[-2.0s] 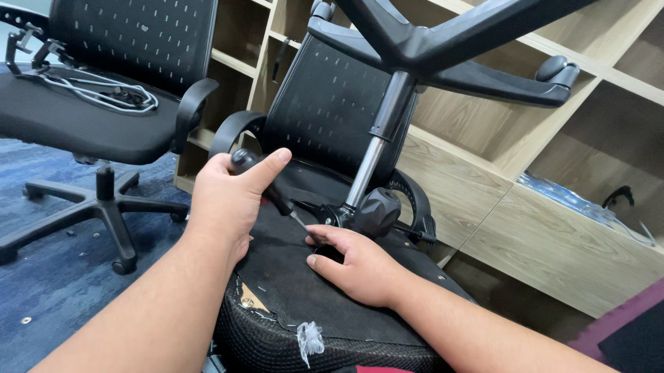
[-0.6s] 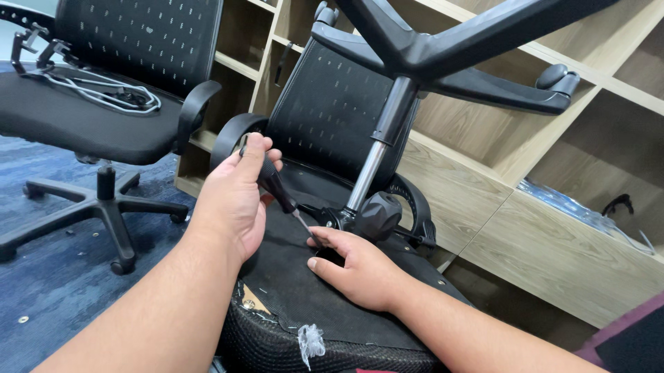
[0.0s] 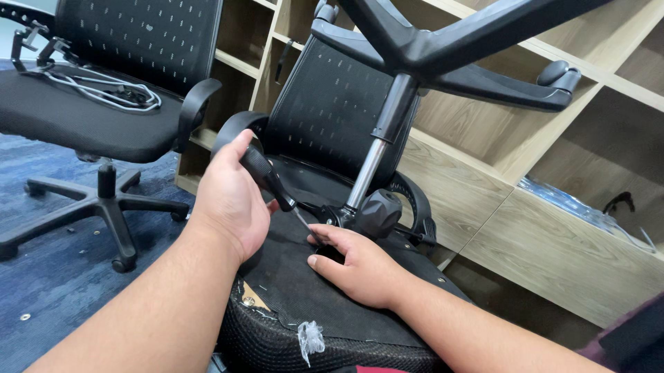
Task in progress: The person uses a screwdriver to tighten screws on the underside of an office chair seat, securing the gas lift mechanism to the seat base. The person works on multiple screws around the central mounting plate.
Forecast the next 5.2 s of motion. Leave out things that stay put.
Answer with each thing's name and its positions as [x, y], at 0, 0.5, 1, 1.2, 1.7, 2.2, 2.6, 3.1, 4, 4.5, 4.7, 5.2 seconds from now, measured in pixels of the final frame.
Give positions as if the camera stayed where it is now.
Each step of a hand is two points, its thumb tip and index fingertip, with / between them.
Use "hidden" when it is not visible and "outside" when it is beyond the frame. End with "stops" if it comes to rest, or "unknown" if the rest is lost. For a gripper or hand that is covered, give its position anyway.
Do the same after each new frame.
black-handled screwdriver: [276, 188] [269, 199] [269, 199] [264, 202] [277, 188] [272, 201] [282, 194] [282, 201] [279, 194] [285, 196] [275, 205] [281, 196]
left hand: [244, 134]/[264, 136] [239, 131]/[246, 151] [260, 150]/[250, 159] [255, 145]/[250, 156] [238, 144]/[257, 138] [270, 148]/[259, 144] [250, 142]/[268, 133] [281, 140]/[272, 143] [253, 138]/[262, 142] [291, 151]/[268, 166] [275, 147]/[271, 156] [280, 144]/[268, 152]

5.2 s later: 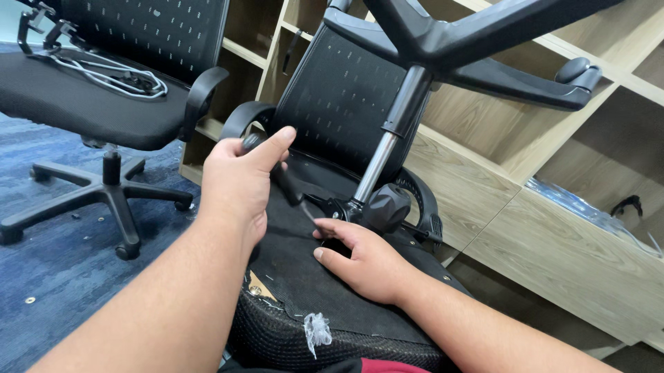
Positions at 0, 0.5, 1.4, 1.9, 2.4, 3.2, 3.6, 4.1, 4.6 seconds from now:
black-handled screwdriver: [287, 186] [294, 186] [327, 180] [399, 163] [490, 164] [447, 185] [444, 179] [447, 188] [447, 203]
small brass screw: hidden hidden hidden hidden [415, 170] [379, 187] [374, 177] hidden hidden
left hand: [288, 133]/[275, 141] [288, 121]/[289, 122] [340, 135]/[338, 127] [408, 176]/[386, 124] [357, 197]/[337, 186] [352, 150]/[349, 153] [378, 186]/[372, 176] [351, 175]/[343, 177] [329, 232]/[324, 234]
right hand: [318, 256]/[315, 224] [317, 257]/[315, 221] [328, 246]/[329, 206] [377, 176]/[376, 161] [512, 145]/[492, 151] [456, 173]/[449, 175] [455, 169]/[446, 168] [459, 176]/[451, 177] [454, 192]/[446, 193]

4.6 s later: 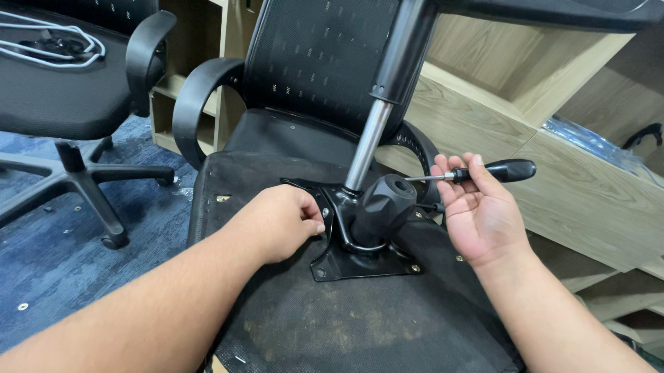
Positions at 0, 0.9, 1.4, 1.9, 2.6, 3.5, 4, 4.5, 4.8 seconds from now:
black-handled screwdriver: [469, 174] [460, 160] [386, 148] [379, 156] [376, 161] [375, 162] stops
left hand: [320, 228]/[314, 229] [303, 204]/[303, 205] [300, 171]/[306, 170] [321, 179]/[324, 180] [317, 185]/[317, 184] stops
right hand: [480, 159]/[468, 161] [464, 155]/[479, 144] [405, 143]/[417, 132] [382, 154]/[389, 136] [384, 147]/[391, 147] [388, 148]/[393, 148] [384, 149]/[389, 149] [392, 153]/[395, 144] [389, 149]/[390, 150]

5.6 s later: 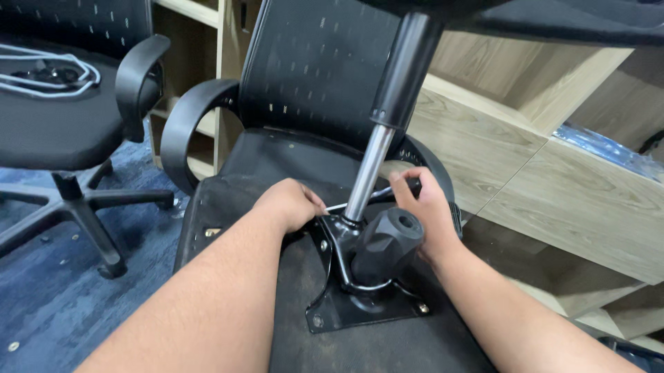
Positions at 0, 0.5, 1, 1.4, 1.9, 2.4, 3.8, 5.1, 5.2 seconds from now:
right hand: [392, 176]/[396, 178] [396, 181]/[400, 179] [400, 178]/[404, 174] [396, 183]/[403, 170] [398, 186]/[405, 169] [396, 179]/[397, 177] [402, 178]/[398, 174] [399, 178]/[399, 172] [403, 186]/[407, 169]

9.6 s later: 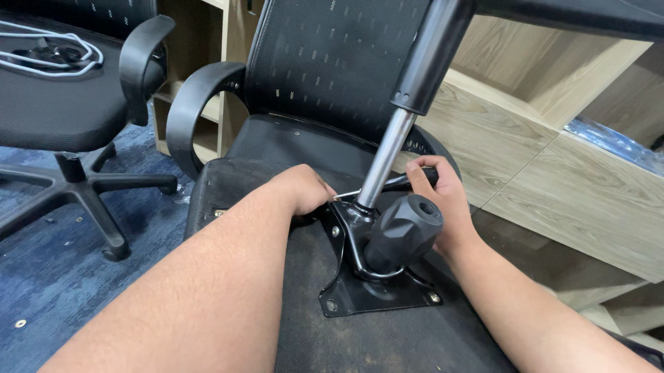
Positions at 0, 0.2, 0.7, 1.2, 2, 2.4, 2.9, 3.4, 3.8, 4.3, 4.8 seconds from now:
right hand: [409, 165]/[408, 162] [417, 178]/[423, 152] [422, 165]/[417, 162] [411, 164]/[410, 162] [415, 167]/[422, 155] [413, 173]/[416, 161] [417, 172]/[414, 166] [411, 162]/[409, 162] [414, 169]/[412, 166] [415, 177]/[420, 160] [412, 168]/[408, 167]

